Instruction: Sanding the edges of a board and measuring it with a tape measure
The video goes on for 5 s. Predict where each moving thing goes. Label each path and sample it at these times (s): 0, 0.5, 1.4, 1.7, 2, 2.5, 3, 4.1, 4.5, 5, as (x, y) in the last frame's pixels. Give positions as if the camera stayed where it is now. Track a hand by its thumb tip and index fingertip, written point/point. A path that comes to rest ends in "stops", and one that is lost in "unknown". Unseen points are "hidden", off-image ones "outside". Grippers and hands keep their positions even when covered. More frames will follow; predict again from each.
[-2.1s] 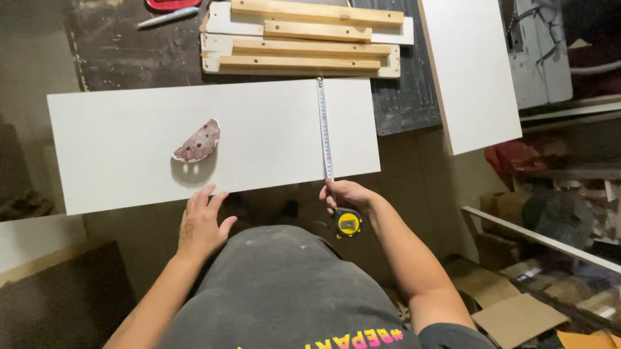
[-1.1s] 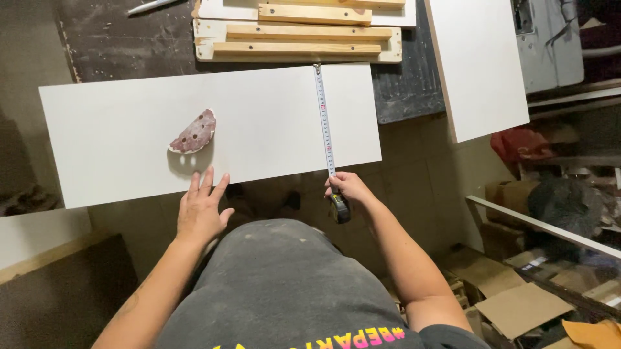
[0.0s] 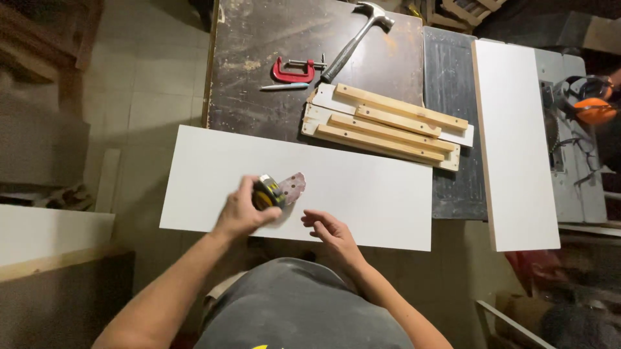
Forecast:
yellow and black tape measure: (266, 195) (258, 100) (269, 109) stops
folded reddish sandpaper disc: (291, 188) (291, 188) (291, 195) (154, 183) (161, 203) (168, 159) (175, 130) (171, 152) (125, 213) (410, 184)
left hand: (285, 213)/(260, 185) (263, 115)/(251, 92) (288, 208)/(288, 193) (161, 206)/(152, 192) (162, 222)/(157, 205) (183, 174)/(168, 155) (191, 144)/(175, 126) (186, 169)/(172, 148) (116, 237)/(117, 217) (376, 185)/(402, 177)
right hand: (314, 223)/(303, 213) (317, 232)/(312, 228) (299, 216)/(299, 211) (280, 191)/(279, 180) (233, 175)/(231, 146) (233, 179)/(231, 147) (233, 178)/(232, 146) (234, 178)/(230, 145) (230, 178)/(230, 149) (350, 200)/(366, 178)

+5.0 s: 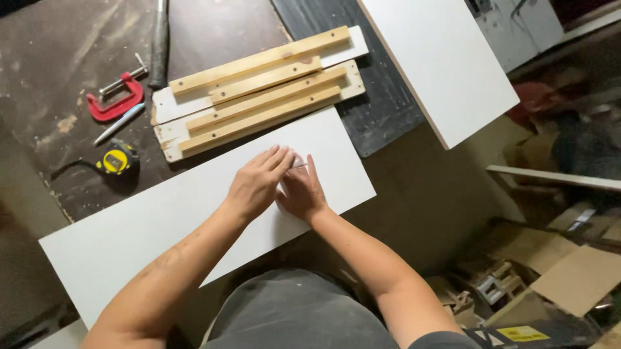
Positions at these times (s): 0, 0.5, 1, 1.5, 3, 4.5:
folded reddish sandpaper disc: (295, 163) (347, 134) (392, 199) (273, 252) (375, 182) (283, 217)
left hand: (274, 176)/(293, 152) (340, 155)/(359, 137) (370, 188)/(384, 185) (263, 254)/(262, 240) (369, 176)/(363, 178) (271, 213)/(285, 208)
right hand: (273, 193)/(272, 162) (301, 229)/(294, 186) (295, 205)/(286, 175) (300, 182)/(290, 167) (242, 196)/(212, 181) (246, 194)/(212, 179)

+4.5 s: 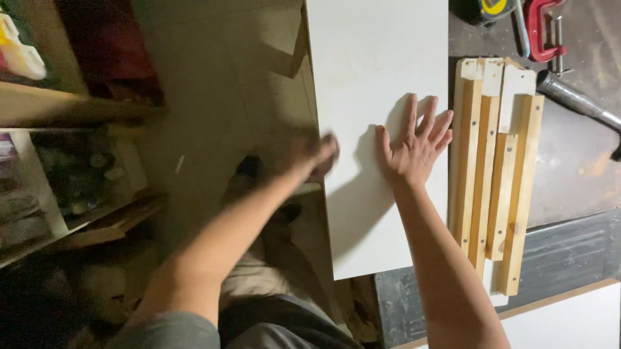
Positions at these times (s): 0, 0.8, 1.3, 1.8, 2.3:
folded reddish sandpaper disc: (326, 157) (327, 159) (322, 40) (326, 103) (321, 87)
left hand: (338, 146)/(333, 162) (340, 138)/(331, 152) (330, 27)/(319, 52) (329, 72)/(322, 89) (331, 61)/(318, 84)
right hand: (379, 130)/(413, 97) (379, 128)/(416, 92) (384, 54)/(426, 24) (379, 49)/(423, 16) (381, 43)/(424, 15)

